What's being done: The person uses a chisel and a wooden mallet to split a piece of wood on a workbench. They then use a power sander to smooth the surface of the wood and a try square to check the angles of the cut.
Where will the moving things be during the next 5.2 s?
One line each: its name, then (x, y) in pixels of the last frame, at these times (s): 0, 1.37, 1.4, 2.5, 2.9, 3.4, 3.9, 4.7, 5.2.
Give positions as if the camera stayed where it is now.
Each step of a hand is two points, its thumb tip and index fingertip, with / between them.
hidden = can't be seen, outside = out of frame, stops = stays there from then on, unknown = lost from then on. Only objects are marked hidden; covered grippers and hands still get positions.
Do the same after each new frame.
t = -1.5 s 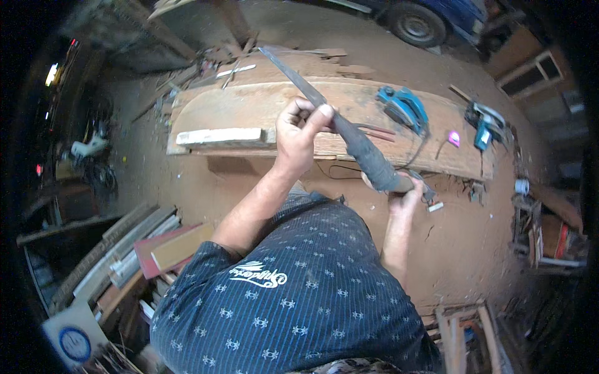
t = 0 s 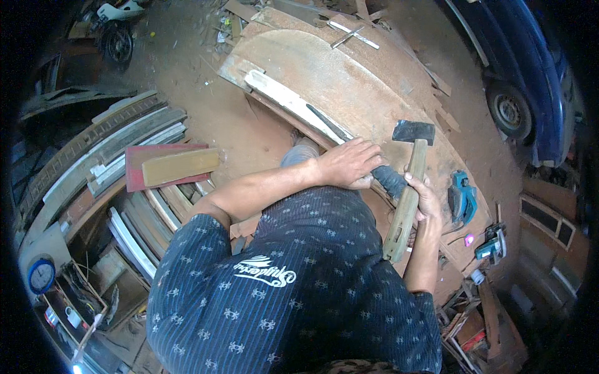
chisel with black wrapped handle: (360, 154) (342, 131) (342, 131) (339, 116) (340, 115) (329, 132) (268, 76) (264, 66) (267, 70)
hatchet with wooden handle: (409, 192) (375, 237) (374, 237) (375, 186) (392, 184) (383, 216) (411, 181) (390, 96) (362, 84)
left hand: (369, 183)/(384, 163) (355, 150)/(363, 134) (356, 149)/(363, 133) (356, 131)/(358, 112) (357, 131)/(359, 113) (344, 149)/(346, 134) (282, 72)/(269, 65) (274, 51)/(272, 57) (276, 52)/(270, 54)
right hand: (407, 174)/(406, 168) (373, 226)/(383, 223) (374, 226)/(384, 223) (371, 167)/(389, 165) (375, 170)/(390, 170) (377, 204)/(383, 202) (400, 174)/(405, 170) (375, 101)/(380, 90) (347, 95)/(350, 81)

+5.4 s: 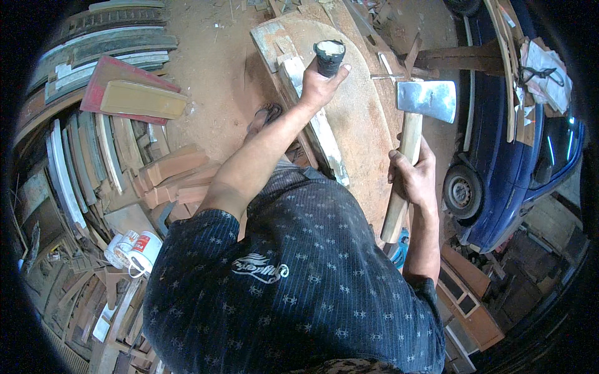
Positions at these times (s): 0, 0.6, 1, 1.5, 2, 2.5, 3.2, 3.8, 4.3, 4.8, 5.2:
chisel with black wrapped handle: (324, 75) (324, 77) (322, 73) (315, 107) (321, 104) (324, 64) (333, 84) (327, 78) (319, 60) (295, 124) (295, 103)
hatchet with wooden handle: (409, 150) (385, 86) (383, 75) (392, 157) (380, 198) (393, 193) (450, 142) (459, 109) (394, 117) (378, 221) (351, 229)
left hand: (348, 69)/(337, 58) (349, 73)/(336, 63) (344, 65)/(331, 57) (327, 113)/(319, 90) (341, 107)/(326, 93) (347, 59)/(338, 61) (358, 86)/(348, 78) (351, 80)/(340, 72) (336, 55)/(327, 56) (309, 136)/(315, 104) (311, 120)/(308, 100)
right hand: (393, 153)/(398, 139) (369, 90)/(381, 75) (366, 75)/(379, 60) (381, 156)/(384, 153) (374, 187)/(374, 188) (386, 185)/(386, 185) (445, 129)/(439, 133) (455, 50)/(452, 44) (377, 113)/(384, 103) (375, 208)/(375, 208) (353, 213)/(351, 214)

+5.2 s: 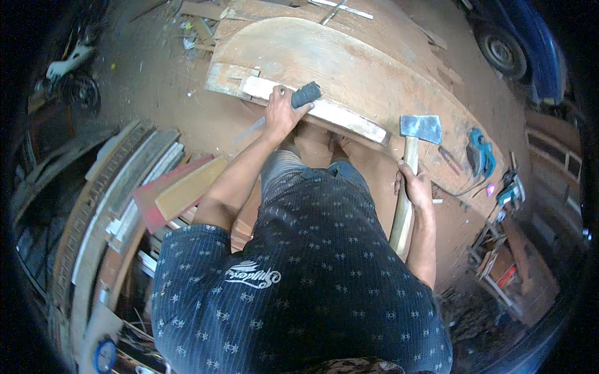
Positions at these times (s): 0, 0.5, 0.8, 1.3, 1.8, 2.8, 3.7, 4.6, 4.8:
chisel with black wrapped handle: (284, 108) (279, 93) (283, 82) (363, 139) (359, 131) (360, 109) (362, 114) (278, 93) (281, 86)
hatchet with wooden handle: (409, 178) (380, 195) (374, 201) (393, 206) (393, 204) (472, 215) (436, 181) (387, 203) (385, 198)
left hand: (308, 108)/(292, 95) (303, 97)/(290, 80) (306, 84)/(292, 69) (383, 161)/(383, 139) (381, 152)/(377, 132) (381, 128)/(374, 112) (384, 128)/(380, 113) (306, 102)/(299, 85) (304, 95)/(297, 80)
right hand: (401, 162)/(401, 163) (378, 178)/(378, 179) (373, 184)/(373, 185) (392, 189)/(391, 191) (391, 190)/(389, 193) (481, 194)/(473, 197) (430, 163)/(430, 166) (390, 187)/(388, 190) (387, 181)/(385, 183)

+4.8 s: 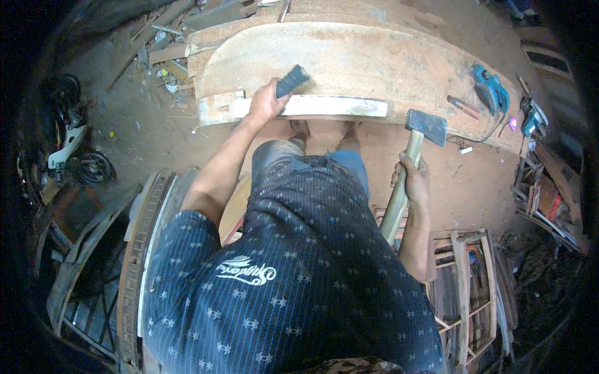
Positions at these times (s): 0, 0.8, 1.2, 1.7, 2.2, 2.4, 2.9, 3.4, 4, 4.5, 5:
chisel with black wrapped handle: (271, 95) (280, 92) (286, 90) (276, 90) (308, 90) (352, 78) (421, 73) stops
hatchet with wooden handle: (407, 171) (397, 167) (393, 164) (402, 149) (388, 70) (388, 70) (388, 70) (388, 70) (388, 70) (388, 70) hidden
white-painted piece of wood: (313, 106) (310, 105) (308, 104) (320, 105) (320, 105) (320, 105) (320, 105) (320, 105) (320, 105) (308, 103) (295, 98)
red-handled pincers: (462, 107) (462, 107) (462, 107) (462, 107) (462, 107) (462, 107) (462, 107) (457, 106) (450, 84) (399, 88) (331, 102)
left hand: (293, 97)/(280, 86) (301, 99)/(285, 83) (301, 94)/(284, 82) (299, 93)/(281, 79) (339, 106)/(346, 85) (415, 92)/(422, 75) unknown
right hand: (403, 153)/(402, 156) (385, 156)/(387, 156) (379, 157)/(381, 156) (392, 137)/(393, 134) (384, 103)/(388, 82) (394, 105)/(396, 90) (429, 90)/(438, 89) (453, 116)/(456, 100) (446, 88)/(442, 88) (409, 95)/(400, 80) (338, 93)/(330, 80)

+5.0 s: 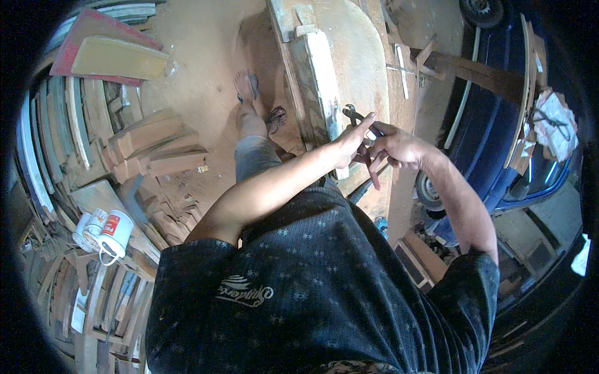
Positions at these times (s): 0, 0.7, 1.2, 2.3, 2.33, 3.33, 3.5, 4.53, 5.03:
white-painted piece of wood: (324, 93) (324, 93) (324, 93) (324, 93) (324, 93) (324, 93) (324, 93) (327, 108) (329, 106)
red-handled pincers: (365, 140) (352, 123) (351, 119) (343, 119) (343, 119) (347, 115) (347, 115) (347, 128) (354, 122)
left hand: (372, 115)/(373, 131) (349, 90)/(372, 110) (354, 104)/(368, 120) (345, 91)/(365, 118) (345, 92)/(366, 116) (354, 103)/(367, 117) (352, 105)/(366, 121) (330, 76)/(293, 64) (329, 78)/(292, 65)
right hand: (377, 146)/(371, 130) (357, 117)/(353, 117) (353, 119)/(348, 123) (354, 104)/(358, 119) (352, 105)/(357, 121) (343, 123)/(351, 137) (349, 129)/(352, 139) (352, 160)/(349, 151) (373, 149)/(365, 134)

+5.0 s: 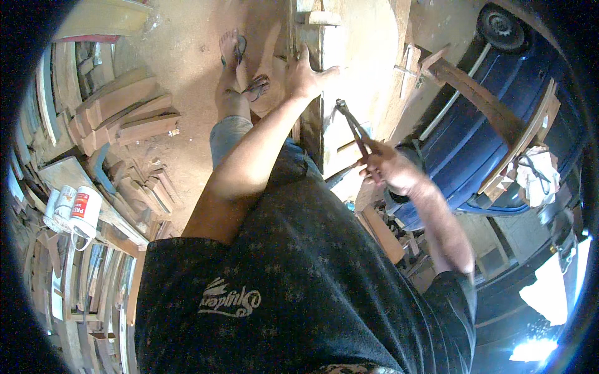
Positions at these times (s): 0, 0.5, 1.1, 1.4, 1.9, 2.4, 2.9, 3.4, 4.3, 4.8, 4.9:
white-painted piece of wood: (328, 98) (326, 100) (321, 99) (318, 95) (308, 95) (310, 92) (322, 108) stops
red-handled pincers: (358, 134) (347, 139) (344, 137) (344, 137) (333, 136) (338, 132) (353, 147) (354, 141) (351, 138) (327, 161) (321, 167)
small nail: hidden hidden hidden hidden hidden (324, 98) (352, 111) hidden hidden hidden hidden
left hand: (339, 73)/(299, 46) (339, 71)/(300, 45) (331, 67)/(295, 43) (323, 64)/(292, 41) (316, 62)/(288, 44) (320, 65)/(291, 44) (341, 104)/(334, 98) (325, 121)/(330, 104) (113, 188)/(112, 185) (80, 216)/(80, 209) (90, 203)/(92, 196)
right hand: (370, 163)/(362, 141) (347, 171)/(345, 148) (341, 159)/(338, 148) (343, 154)/(338, 156) (336, 157)/(330, 145) (343, 149)/(342, 136) (351, 167)/(360, 154) (345, 157)/(350, 145) (339, 128)/(356, 122) (312, 154)/(330, 147) (305, 159)/(322, 152)

